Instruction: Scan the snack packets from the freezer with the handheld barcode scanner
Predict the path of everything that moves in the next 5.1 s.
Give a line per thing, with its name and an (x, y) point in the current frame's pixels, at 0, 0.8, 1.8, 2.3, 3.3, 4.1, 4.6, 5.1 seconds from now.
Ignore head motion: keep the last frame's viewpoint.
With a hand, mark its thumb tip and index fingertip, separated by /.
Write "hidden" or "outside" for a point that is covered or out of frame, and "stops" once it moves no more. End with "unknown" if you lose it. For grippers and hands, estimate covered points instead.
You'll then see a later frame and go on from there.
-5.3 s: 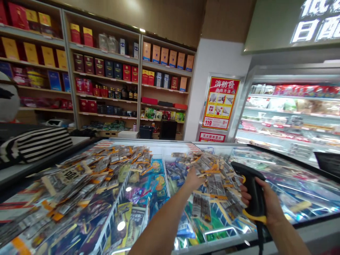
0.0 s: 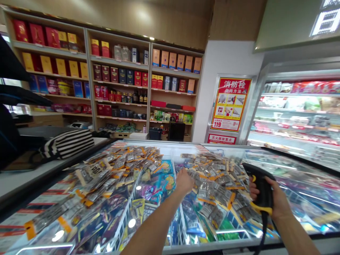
black and yellow barcode scanner: (263, 189) (217, 187) (212, 185) (251, 180) (194, 188) (202, 189) (239, 185) (208, 185)
clear and orange snack packet: hidden (156, 177) (158, 175) (190, 180) hidden hidden hidden hidden
clear and orange snack packet: hidden hidden hidden hidden (148, 175) (158, 171) (193, 167) hidden
left hand: (190, 177)/(184, 170) (157, 177)/(152, 175) (154, 170)/(153, 169) (186, 178)/(180, 172) (150, 174)/(147, 173) (155, 169)/(154, 168) (195, 166)/(192, 163) (141, 166)/(140, 158)
right hand: (262, 180)/(253, 179) (215, 174)/(207, 178) (211, 172)/(204, 176) (249, 172)/(243, 173) (193, 173)/(187, 179) (201, 173)/(193, 179) (237, 173)/(230, 175) (207, 171)/(201, 176)

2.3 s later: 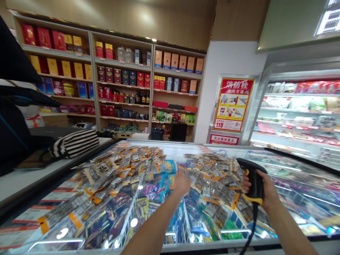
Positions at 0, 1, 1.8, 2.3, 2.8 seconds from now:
black and yellow barcode scanner: (255, 180) (198, 187) (207, 188) (243, 185) (213, 185)
clear and orange snack packet: hidden (152, 174) (162, 170) (196, 167) hidden
left hand: (189, 178)/(184, 172) (155, 173)/(152, 172) (160, 168)/(159, 167) (198, 165)/(196, 163) (146, 165)/(145, 158)
right hand: (254, 172)/(247, 173) (198, 173)/(192, 178) (206, 173)/(198, 178) (241, 173)/(234, 175) (211, 171)/(206, 176)

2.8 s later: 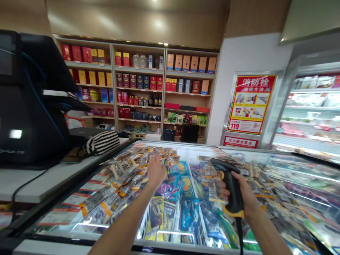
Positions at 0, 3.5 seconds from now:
black and yellow barcode scanner: (233, 188) (248, 190)
right hand: (230, 174)/(224, 178) (245, 176)/(238, 179)

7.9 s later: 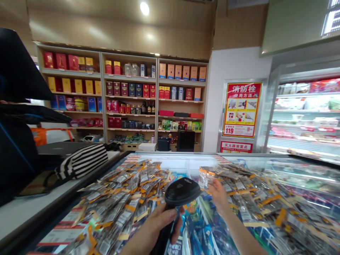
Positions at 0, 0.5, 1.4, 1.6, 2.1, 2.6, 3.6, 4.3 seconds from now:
black and yellow barcode scanner: (171, 212) (168, 215) (165, 219) (164, 220) (165, 222) (144, 210) (110, 235) (151, 243)
clear and orange snack packet: (206, 178) (204, 180) (202, 182) (201, 182) (202, 183) (247, 174) hidden hidden
left hand: (176, 209)/(183, 211) (171, 203)/(177, 214) (170, 205)/(178, 206) (171, 210)/(176, 208) (173, 205)/(176, 214) (152, 193)/(155, 205) (123, 212)/(128, 225) (163, 217)/(164, 228)

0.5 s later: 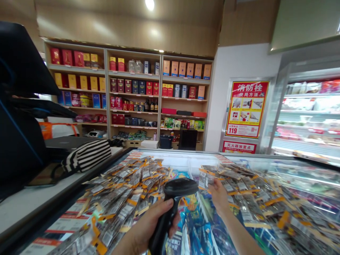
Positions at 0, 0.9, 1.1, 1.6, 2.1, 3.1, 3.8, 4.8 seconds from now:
black and yellow barcode scanner: (169, 211) (167, 215) (165, 216) (166, 218) (146, 205) (113, 227) (152, 237) (150, 237)
clear and orange snack packet: (206, 178) (204, 181) (203, 181) (204, 181) (250, 175) hidden hidden hidden
clear and orange snack packet: (174, 202) (174, 202) (174, 202) (174, 202) (174, 202) (171, 197) hidden (216, 182)
left hand: (172, 200)/(178, 211) (172, 202)/(180, 203) (173, 206)/(178, 205) (174, 202)/(177, 211) (154, 190)/(156, 201) (125, 206)/(130, 218) (164, 213)/(165, 223) (163, 209)/(166, 224)

